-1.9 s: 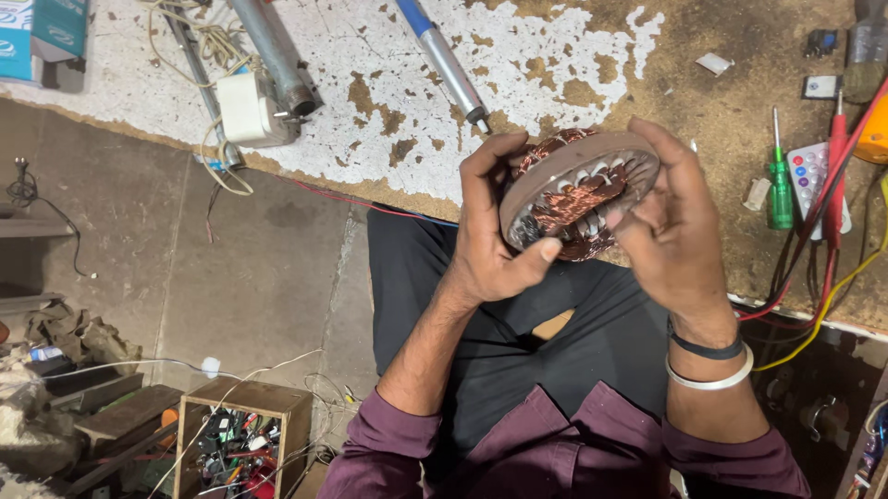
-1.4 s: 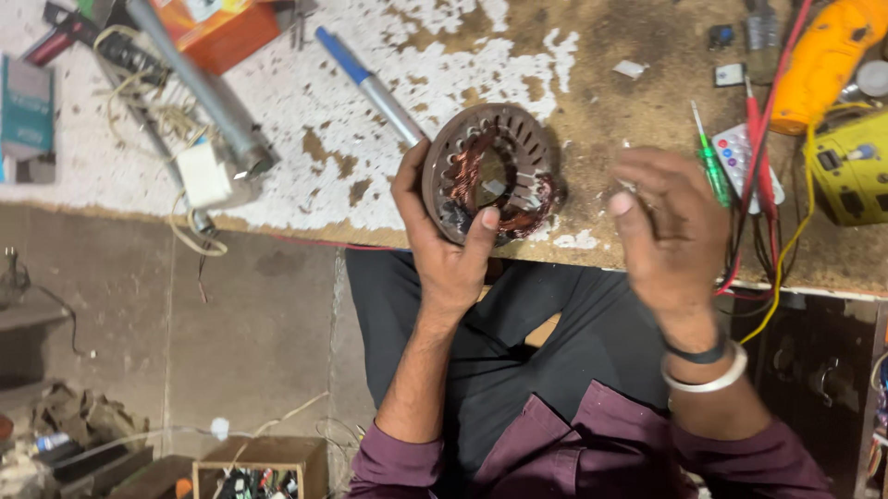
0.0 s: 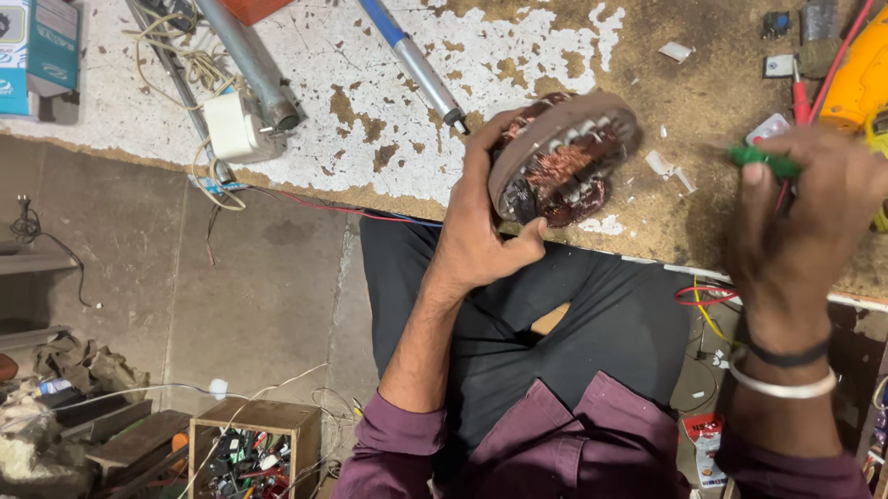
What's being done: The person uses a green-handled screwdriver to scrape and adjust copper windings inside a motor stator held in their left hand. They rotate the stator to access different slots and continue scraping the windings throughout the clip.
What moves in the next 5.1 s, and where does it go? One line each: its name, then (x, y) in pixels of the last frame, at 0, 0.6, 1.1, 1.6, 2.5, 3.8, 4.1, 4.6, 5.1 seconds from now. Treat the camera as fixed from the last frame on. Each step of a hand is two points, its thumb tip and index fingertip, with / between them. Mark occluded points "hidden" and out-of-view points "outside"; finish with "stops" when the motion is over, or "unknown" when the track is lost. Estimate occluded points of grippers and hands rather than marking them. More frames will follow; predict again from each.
motor stator with copper windings: (563, 161) (587, 176) (592, 165) (591, 151) (587, 149) (584, 151) (584, 155) (578, 149) (571, 149)
green-handled screwdriver: (749, 155) (649, 211) (670, 180) (660, 202) (634, 238) (638, 243) (650, 238) (678, 242) (634, 229)
left hand: (548, 223)/(511, 112) (554, 242)/(548, 131) (575, 231)/(545, 122) (579, 212)/(532, 117) (584, 202)/(531, 119) (573, 202)/(533, 121) (562, 210)/(538, 121) (560, 197)/(531, 123) (557, 198)/(525, 119)
right hand: (744, 196)/(750, 181) (647, 220)/(659, 207) (651, 180)/(653, 174) (669, 190)/(665, 194) (633, 229)/(649, 215) (626, 249)/(632, 228) (636, 229)/(639, 210) (663, 242)/(690, 235) (615, 224)/(620, 221)

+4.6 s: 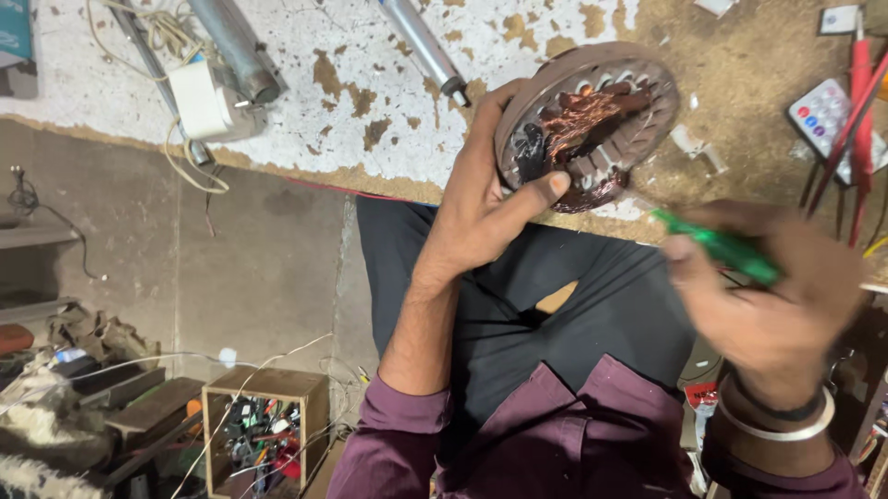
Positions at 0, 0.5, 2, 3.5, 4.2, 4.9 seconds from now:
green-handled screwdriver: (697, 233) (646, 218) (636, 238) hidden (587, 179) hidden
left hand: (564, 180)/(531, 93) (560, 182)/(525, 89) (582, 170)/(525, 85) (580, 179)/(534, 88) (568, 179)/(522, 98) (574, 170)/(526, 89)
right hand: (680, 234)/(711, 225) (625, 211)/(631, 208) (619, 232)/(629, 213) (618, 194)/(629, 176) (598, 206)/(588, 168) (616, 203)/(599, 159)

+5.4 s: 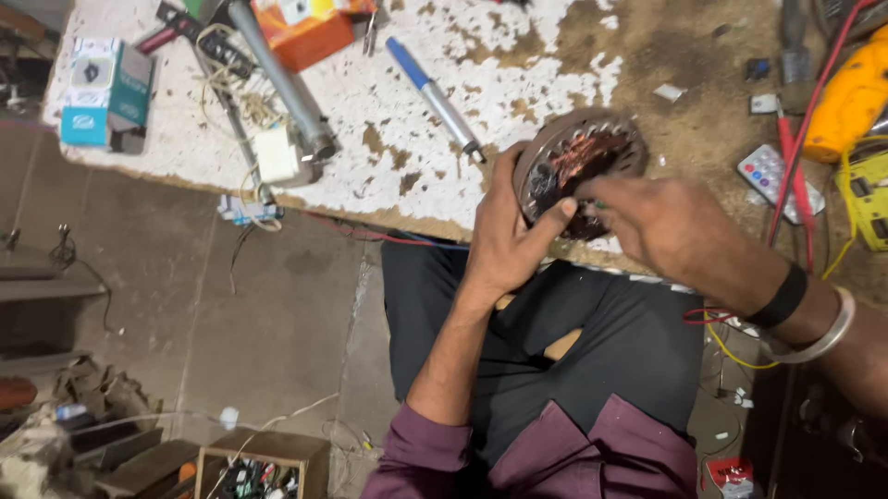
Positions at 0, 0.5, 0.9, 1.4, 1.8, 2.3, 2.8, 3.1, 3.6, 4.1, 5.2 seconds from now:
green-handled screwdriver: hidden (765, 221) (640, 239) (632, 252) (633, 247) (606, 246) (638, 254) (627, 248) (627, 258) (636, 212) (604, 201)
left hand: (568, 204)/(528, 149) (561, 203)/(524, 147) (565, 200)/(526, 146) (573, 187)/(527, 149) (568, 189)/(533, 151) (568, 178)/(530, 152) (568, 182)/(527, 145) (569, 181)/(527, 146) (566, 181)/(524, 149) (568, 182)/(526, 146) (573, 178)/(541, 135)
right hand: (602, 224)/(584, 193) (698, 215)/(691, 209) (632, 245)/(647, 238) (614, 252)/(631, 246) (618, 243)/(628, 233) (597, 254)/(602, 230) (620, 251)/(618, 230) (613, 245)/(614, 225) (618, 252)/(620, 237) (623, 222)/(617, 199) (596, 210)/(590, 179)

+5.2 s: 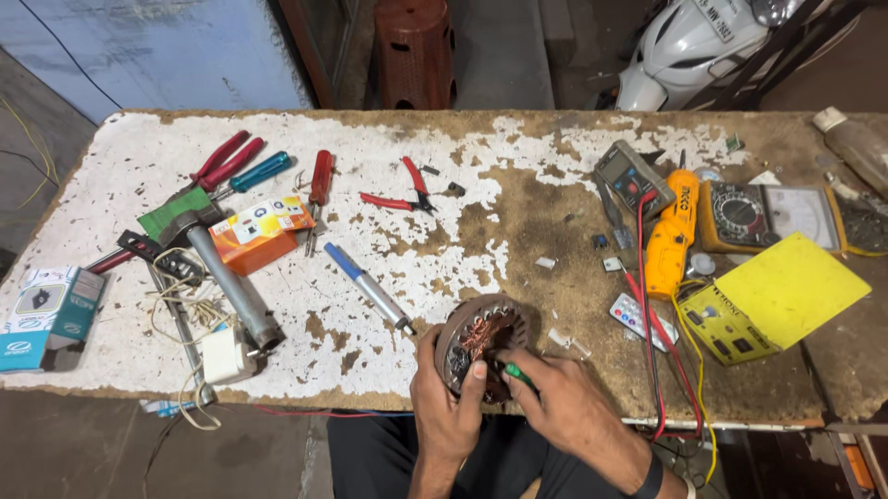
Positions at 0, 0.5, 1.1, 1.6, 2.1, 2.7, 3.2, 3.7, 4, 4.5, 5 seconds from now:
green-handled screwdriver: (513, 370) (519, 367) (494, 358) (500, 364) (509, 364) (579, 338) (598, 370) (558, 398) (560, 404) (537, 417) (554, 406)
left hand: (479, 359)/(451, 324) (480, 366)/(450, 330) (482, 364)/(449, 327) (483, 364)/(448, 327) (480, 361)/(445, 326) (481, 364)/(441, 327) (479, 375)/(444, 337) (475, 380)/(438, 344) (481, 377)/(443, 339) stops
right hand: (509, 379)/(499, 353) (505, 377)/(497, 362) (505, 367)/(511, 365) (504, 370)/(514, 363) (510, 368)/(511, 368) (556, 323)/(560, 312) (616, 343)/(578, 347) (538, 393)/(537, 385) (532, 393)/(532, 384) (520, 412)/(513, 387) (538, 401)/(559, 393)

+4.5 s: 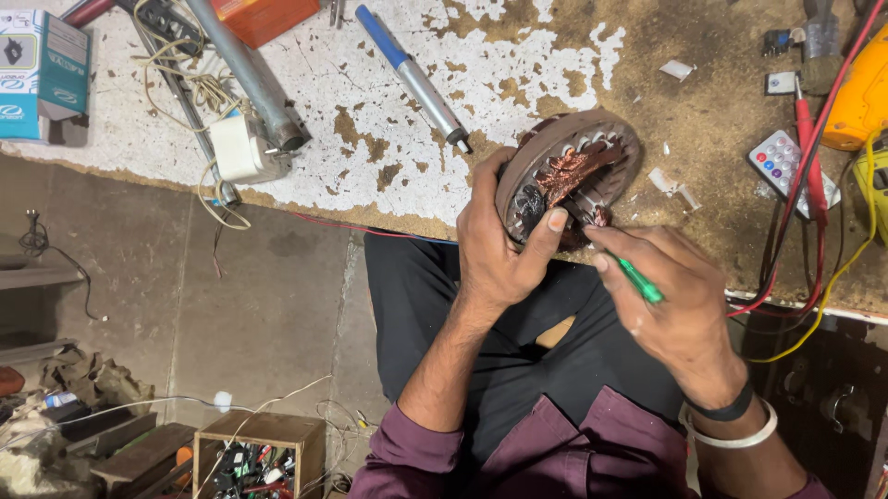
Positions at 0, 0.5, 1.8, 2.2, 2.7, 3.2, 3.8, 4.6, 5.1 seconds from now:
green-handled screwdriver: (624, 268) (649, 255) (660, 257) (654, 263) (652, 250) (666, 244) (664, 254) (732, 217) (721, 223)
right hand: (600, 257)/(601, 225) (627, 244)/(661, 240) (645, 253)/(671, 255) (646, 258)/(666, 253) (639, 245)/(665, 245) (658, 238)/(679, 241) (643, 243)/(670, 237) (734, 204)/(716, 217) (716, 194)/(687, 209)

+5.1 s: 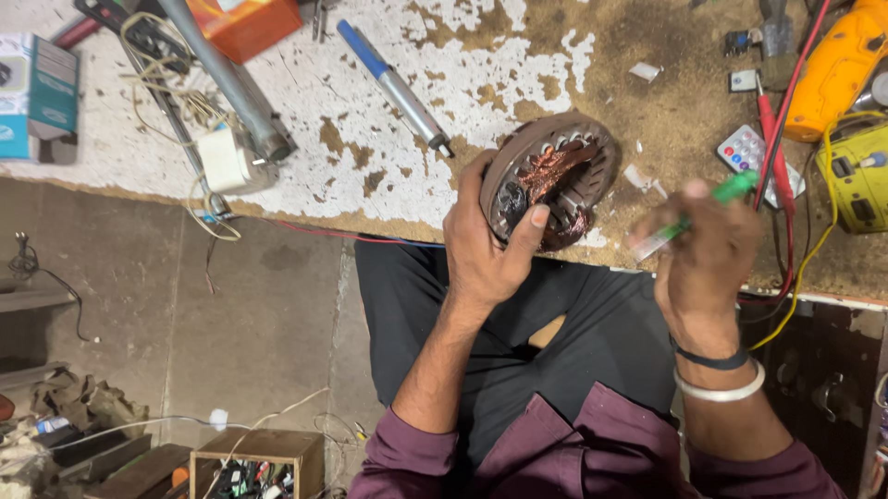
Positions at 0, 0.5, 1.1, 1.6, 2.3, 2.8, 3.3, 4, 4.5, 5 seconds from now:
motor stator with copper windings: (549, 182) (548, 184) (547, 177) (541, 170) (562, 162) (559, 210) (565, 185) (570, 180) (568, 176) (565, 171)
green-handled screwdriver: (694, 215) (695, 207) (590, 225) (578, 212) (673, 164) (654, 158) (697, 231) (638, 235) (639, 229) (631, 238)
left hand: (544, 209)/(498, 153) (542, 209)/(496, 154) (505, 197)/(494, 154) (498, 200)/(485, 153) (552, 234)/(559, 208) (552, 263)/(496, 145) (576, 238)/(519, 161) (577, 232)/(524, 158) (574, 224)/(526, 150) (571, 222)/(522, 148)
right hand: (687, 188)/(661, 203) (684, 211)/(673, 188) (545, 252)/(571, 224) (542, 210)/(549, 201) (617, 185)/(649, 123) (591, 215)/(623, 160) (713, 238)/(687, 183) (615, 217)/(614, 201) (622, 221)/(610, 200) (611, 227)/(618, 209)

